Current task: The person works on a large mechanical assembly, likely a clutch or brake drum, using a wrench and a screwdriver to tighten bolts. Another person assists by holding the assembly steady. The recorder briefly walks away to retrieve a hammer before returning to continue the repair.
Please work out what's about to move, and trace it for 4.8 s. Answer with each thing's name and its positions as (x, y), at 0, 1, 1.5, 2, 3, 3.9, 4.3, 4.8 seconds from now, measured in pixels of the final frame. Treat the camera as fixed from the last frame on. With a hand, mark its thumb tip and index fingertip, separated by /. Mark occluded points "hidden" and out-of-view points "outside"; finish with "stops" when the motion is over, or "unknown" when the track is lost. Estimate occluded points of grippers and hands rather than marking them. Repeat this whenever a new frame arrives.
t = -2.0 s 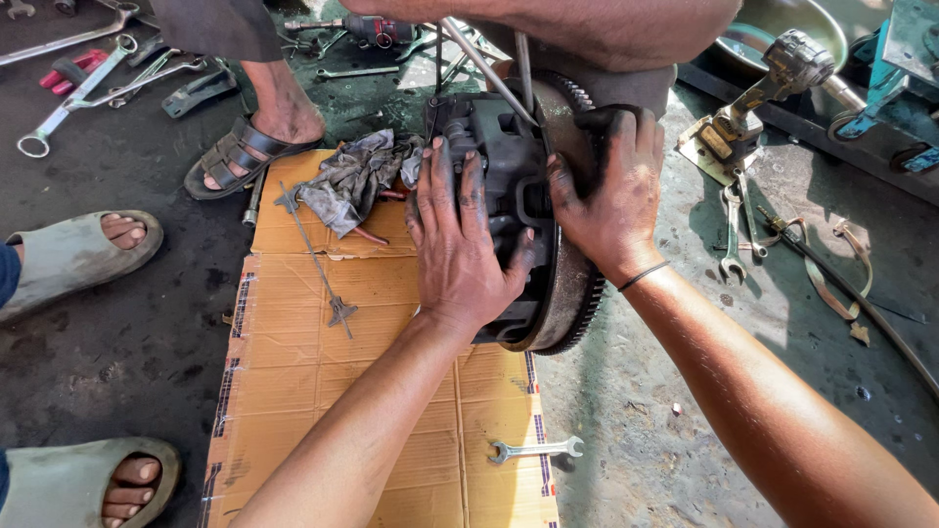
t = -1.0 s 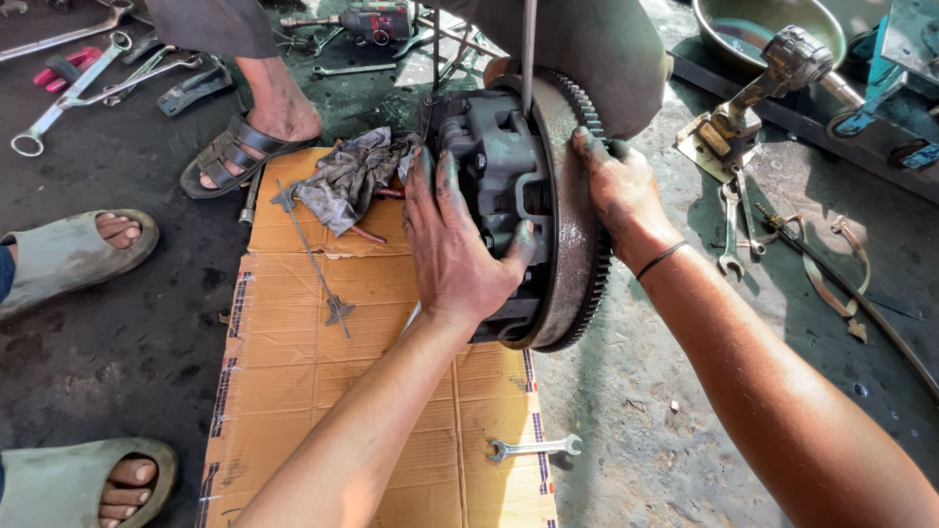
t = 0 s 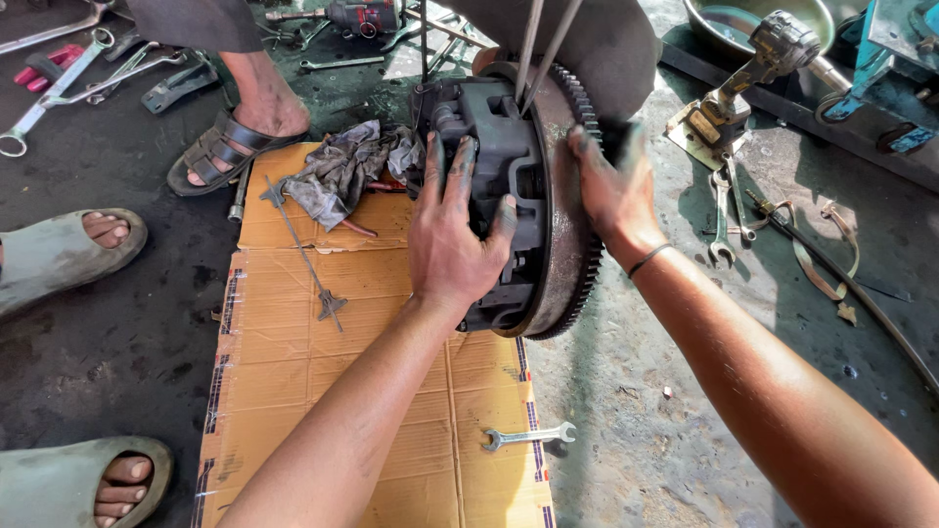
silver double open-end wrench: (528, 436) (526, 377) (538, 323) (629, 150) (619, 140) (627, 146) (611, 147) (570, 158)
left hand: (510, 201)/(465, 138) (505, 208)/(457, 142) (514, 209)/(467, 147) (504, 215)/(454, 160) (498, 211)/(435, 170) (512, 206)/(453, 164) (499, 210)/(443, 171) (497, 213)/(438, 178)
right hand: (577, 130)/(594, 127) (555, 370)/(556, 368) (547, 324)/(561, 330) (610, 162)/(585, 162) (593, 161)/(583, 146) (599, 162)/(584, 169) (584, 165)/(570, 174) (585, 166)/(573, 166)

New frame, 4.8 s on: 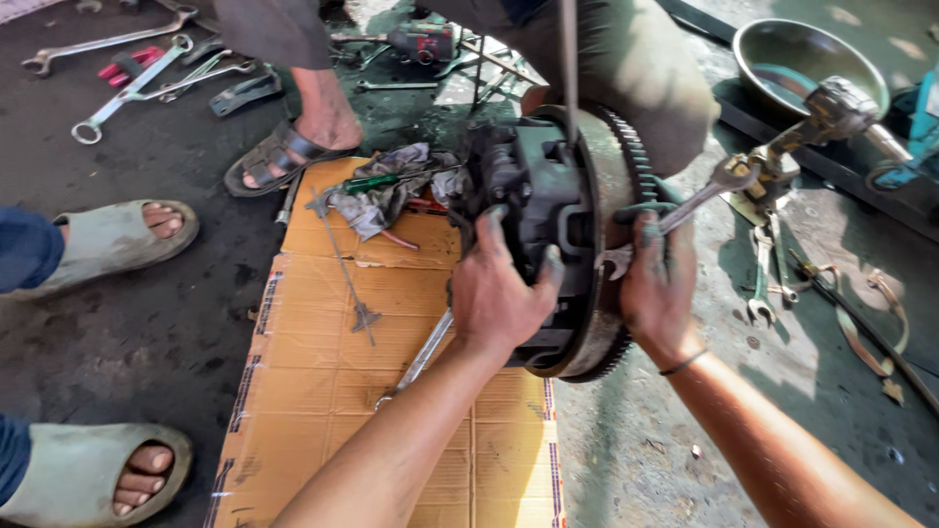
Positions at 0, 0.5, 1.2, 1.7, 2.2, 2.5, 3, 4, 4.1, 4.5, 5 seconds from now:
silver double open-end wrench: (676, 217) (672, 217) (651, 211) (662, 203) (645, 192) (634, 189) (636, 195) (635, 195) (639, 194) (657, 200) (687, 189)
black clutch assembly with toothed flywheel: (559, 239) (555, 239) (546, 235) (551, 230) (543, 223) (540, 220) (538, 224) (541, 223) (542, 222) (549, 216) (555, 224)
left hand: (552, 250)/(498, 209) (561, 249)/(504, 206) (550, 254)/(500, 215) (557, 248)/(512, 212) (546, 244)/(507, 208) (542, 247)/(504, 212) (537, 251)/(500, 216) (541, 254)/(504, 217) (540, 247)/(506, 213) (524, 242)/(509, 212) (521, 240)/(509, 214)
right hand: (648, 214)/(633, 212) (677, 214)/(659, 227) (659, 219)/(644, 214) (672, 219)/(653, 214) (664, 220)/(652, 208) (655, 221)/(648, 208) (651, 225)/(635, 220) (656, 228)/(645, 220) (661, 224)/(647, 218) (659, 222)/(650, 222) (646, 210)/(641, 218)

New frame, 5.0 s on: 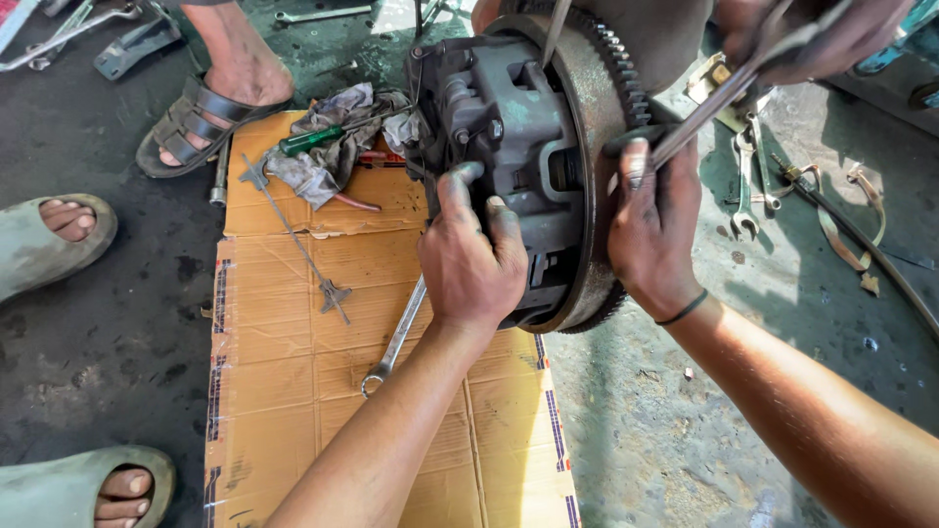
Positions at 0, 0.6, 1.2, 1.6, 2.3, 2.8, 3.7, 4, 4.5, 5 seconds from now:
silver double open-end wrench: (701, 117) (385, 186) stops
red-handled cutting pliers: (364, 186) (364, 186) (364, 186) (364, 186) (364, 186) (364, 186) (364, 186) (364, 186) (342, 211) (349, 285)
left hand: (494, 198)/(475, 168) (495, 201)/(472, 169) (493, 204)/(472, 172) (495, 205)/(473, 172) (494, 202)/(473, 170) (494, 203)/(470, 169) (378, 204)/(367, 196) (385, 209)/(363, 207) (323, 187)/(289, 190) (361, 246)/(327, 275)
right hand: (637, 143)/(631, 153) (595, 165)/(621, 154) (594, 167)/(624, 147) (601, 164)/(628, 97) (595, 168)/(623, 157) (594, 168)/(623, 155) (590, 166)/(621, 152) (586, 169)/(617, 153) (579, 165)/(613, 147) (580, 169)/(629, 134)

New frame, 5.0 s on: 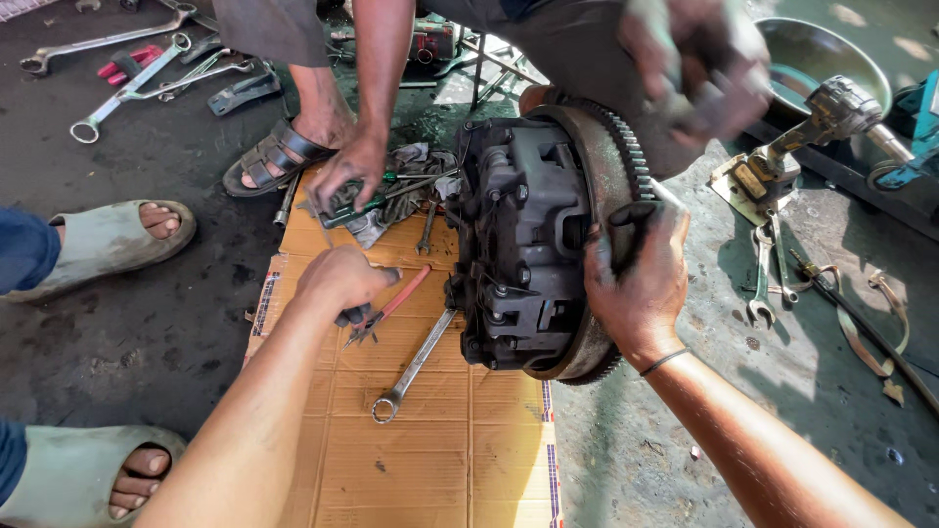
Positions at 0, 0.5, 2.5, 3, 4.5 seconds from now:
black clutch assembly with toothed flywheel: (550, 239) (553, 238) (549, 205) (554, 247) (561, 247)
left hand: (400, 277)/(366, 297) (481, 228)/(462, 239) (552, 287)/(530, 241) (563, 290)/(537, 241) (571, 302)/(532, 250)
right hand: (596, 234)/(639, 210) (596, 228)/(634, 215) (623, 244)/(678, 203) (604, 233)/(638, 222) (609, 228)/(648, 211)

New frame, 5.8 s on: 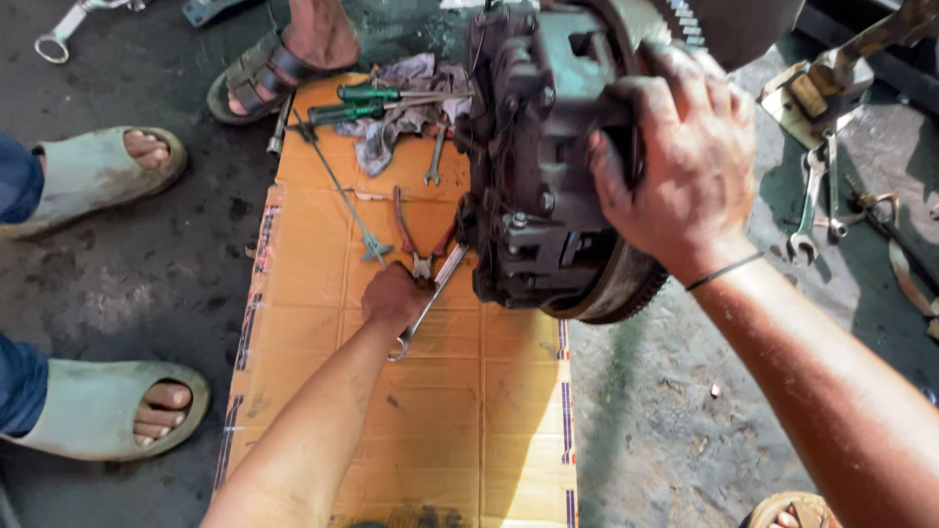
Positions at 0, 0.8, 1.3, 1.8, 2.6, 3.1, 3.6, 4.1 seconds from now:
black clutch assembly with toothed flywheel: (575, 161) (575, 170) (553, 182) (551, 206) stops
left hand: (435, 288)/(405, 284) (539, 102)/(504, 92) (309, 261)/(279, 219) unknown
right hand: (597, 145)/(628, 91) (659, 82)/(721, 15) (660, 125)/(691, 102) unknown

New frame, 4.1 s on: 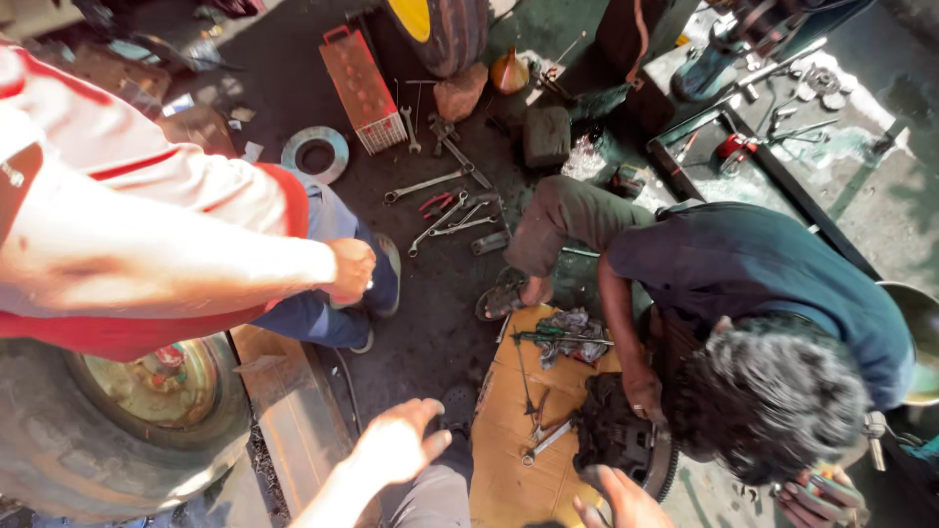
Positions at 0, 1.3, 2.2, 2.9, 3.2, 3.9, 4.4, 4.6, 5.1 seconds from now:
left hand: (444, 437)/(435, 411) (242, 170)/(232, 180) outside outside outside outside outside outside outside
right hand: (582, 499)/(591, 469) (370, 98)/(351, 86) (191, 16)/outside outside outside outside outside outside outside

